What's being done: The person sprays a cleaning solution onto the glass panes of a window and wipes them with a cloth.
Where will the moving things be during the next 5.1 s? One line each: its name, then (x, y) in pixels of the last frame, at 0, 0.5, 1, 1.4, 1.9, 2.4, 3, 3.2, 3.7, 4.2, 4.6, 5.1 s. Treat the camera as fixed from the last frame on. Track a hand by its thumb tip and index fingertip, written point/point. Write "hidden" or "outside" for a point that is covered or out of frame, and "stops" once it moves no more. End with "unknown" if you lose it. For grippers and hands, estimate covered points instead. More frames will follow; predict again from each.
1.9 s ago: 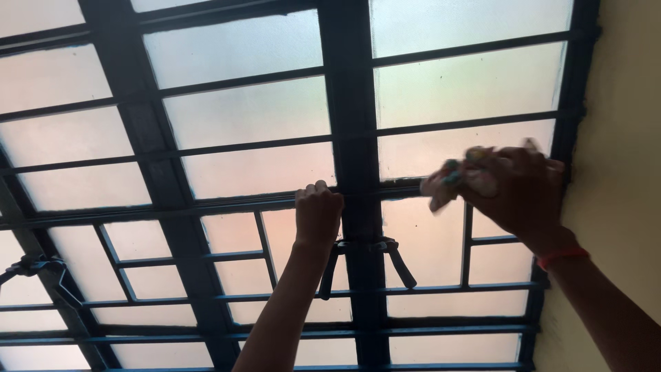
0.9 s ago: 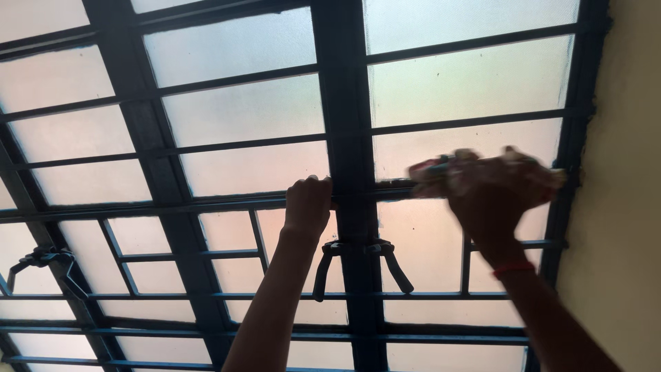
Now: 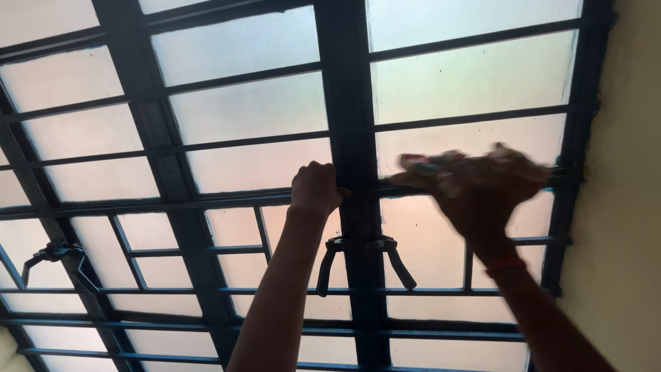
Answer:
multicolored cloth: (470, 170) (488, 164) (435, 170) (490, 173) (443, 183) (433, 178) (439, 175) (450, 176) (427, 173) (447, 173) (486, 165) (430, 175)
right hand: (433, 171)/(457, 161) (437, 176)/(469, 151) (402, 183)/(417, 162) (449, 197)/(463, 166) (426, 209)/(424, 177) (406, 192)/(416, 174) (407, 187)/(424, 164) (422, 191)/(434, 166) (402, 189)/(411, 167) (416, 176)/(431, 160) (450, 172)/(467, 159) (410, 193)/(416, 167)

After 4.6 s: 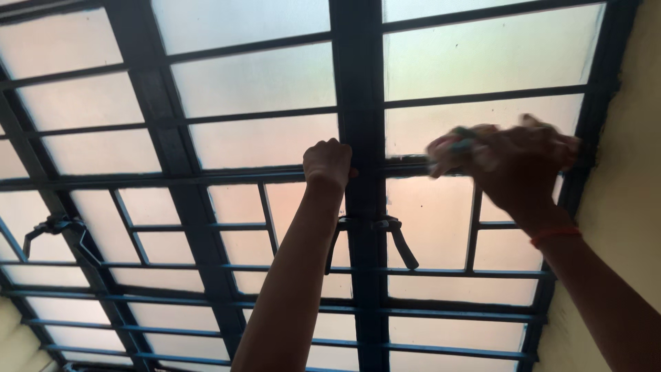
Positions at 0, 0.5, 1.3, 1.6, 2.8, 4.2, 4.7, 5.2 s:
multicolored cloth: (498, 147) (438, 157) (431, 158) (478, 146) (471, 147) (472, 142) (442, 130) (434, 85)
right hand: (459, 154)/(478, 140) (417, 175)/(424, 149) (414, 181)/(420, 153) (447, 150)/(474, 130) (442, 160)/(458, 138) (444, 149)/(459, 132) (425, 139)/(440, 119) (411, 101)/(427, 77)

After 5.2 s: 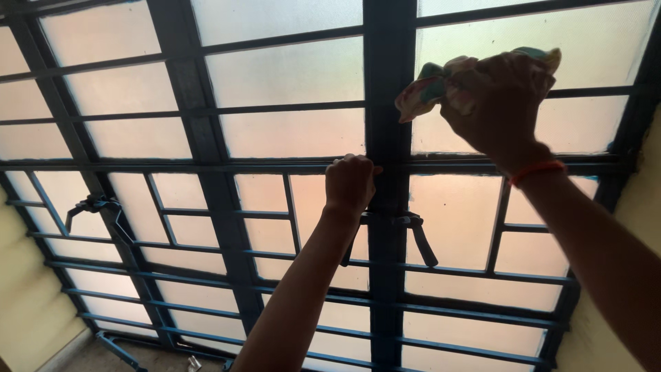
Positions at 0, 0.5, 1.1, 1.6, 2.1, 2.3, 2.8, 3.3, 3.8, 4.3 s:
multicolored cloth: (475, 81) (508, 74) (503, 87) (560, 66) (515, 59) (515, 62) (425, 73) (385, 77) (376, 74) (465, 74)
left hand: (380, 167)/(359, 177) (351, 131)/(322, 80) (413, 123)/(403, 102) (409, 91)/(408, 97) (303, 102)/(307, 94) (299, 99)/(300, 99) (297, 100)/(297, 110) (303, 100)/(297, 101) (304, 100)/(296, 103) (336, 110)/(303, 120)
right hand: (448, 97)/(468, 72) (475, 89)/(502, 73) (480, 102)/(503, 82) (521, 68)/(556, 52) (482, 81)/(510, 63) (480, 83)/(512, 64) (395, 96)/(412, 65) (357, 109)/(369, 83) (354, 108)/(356, 82) (449, 103)/(468, 73)

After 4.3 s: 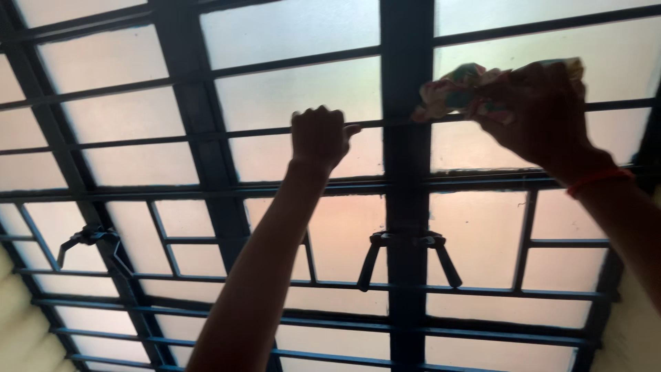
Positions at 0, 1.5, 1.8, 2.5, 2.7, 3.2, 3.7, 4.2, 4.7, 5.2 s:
multicolored cloth: (496, 90) (590, 69) (578, 65) (521, 67) (580, 36) (593, 38) (552, 50) (572, 42) (590, 41) (538, 61)
left hand: (360, 130)/(328, 141) (443, 106)/(386, 43) (444, 98)/(409, 32) (437, 96)/(409, 35) (436, 95)/(410, 34) (438, 91)/(410, 35) (434, 91)/(407, 34) (433, 90)/(407, 35) (433, 90)/(408, 36) (440, 90)/(425, 41)
right hand: (479, 119)/(499, 89) (580, 88)/(618, 67) (563, 60)/(589, 52) (516, 73)/(546, 60) (545, 46)/(583, 33) (572, 47)/(604, 28) (510, 60)/(554, 43) (542, 45)/(575, 43) (563, 53)/(593, 41) (515, 71)/(546, 51)

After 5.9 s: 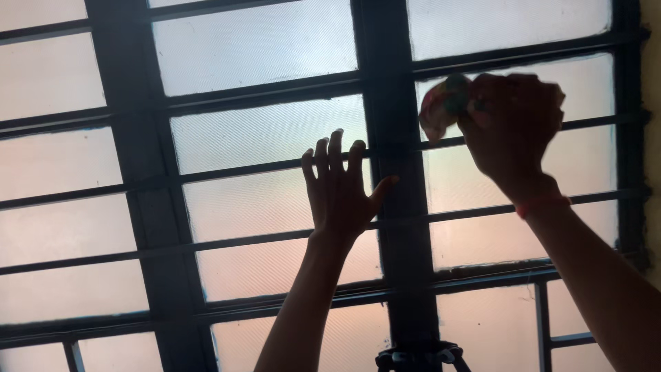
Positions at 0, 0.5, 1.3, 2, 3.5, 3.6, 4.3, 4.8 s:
multicolored cloth: (477, 103) (453, 101) (551, 80) (560, 82) (489, 85) (456, 93) (481, 81) (564, 75)
left hand: (393, 179)/(356, 144) (407, 161)/(355, 146) (394, 161)/(386, 123) (394, 160)/(386, 131) (402, 120)/(388, 75) (413, 116)/(390, 74) (396, 125)/(389, 76) (393, 128)/(389, 77)
right hand: (460, 107)/(483, 92) (433, 118)/(448, 102) (528, 87)/(538, 79) (539, 98)/(556, 74) (473, 87)/(488, 76) (443, 103)/(454, 85) (472, 92)/(484, 73) (560, 92)/(577, 75)

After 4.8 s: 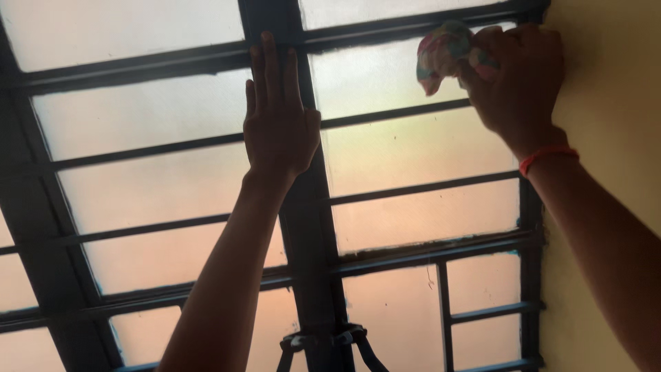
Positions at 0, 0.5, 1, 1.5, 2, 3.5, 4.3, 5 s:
multicolored cloth: (470, 54) (466, 85) (340, 113) (331, 109) (363, 160) (437, 149) (368, 172) (474, 161)
left hand: (299, 108)/(285, 50) (340, 149)/(309, 107) (326, 171)/(305, 126) (323, 168)/(301, 126) (318, 162)/(303, 127) (324, 166)/(305, 127) (328, 165)/(303, 133) (319, 209)/(295, 169)
right hand: (468, 73)/(480, 55) (456, 98)/(481, 83) (341, 117)/(356, 104) (312, 123)/(324, 99) (344, 185)/(346, 155) (406, 159)/(438, 136) (334, 176)/(335, 176) (455, 175)/(477, 157)

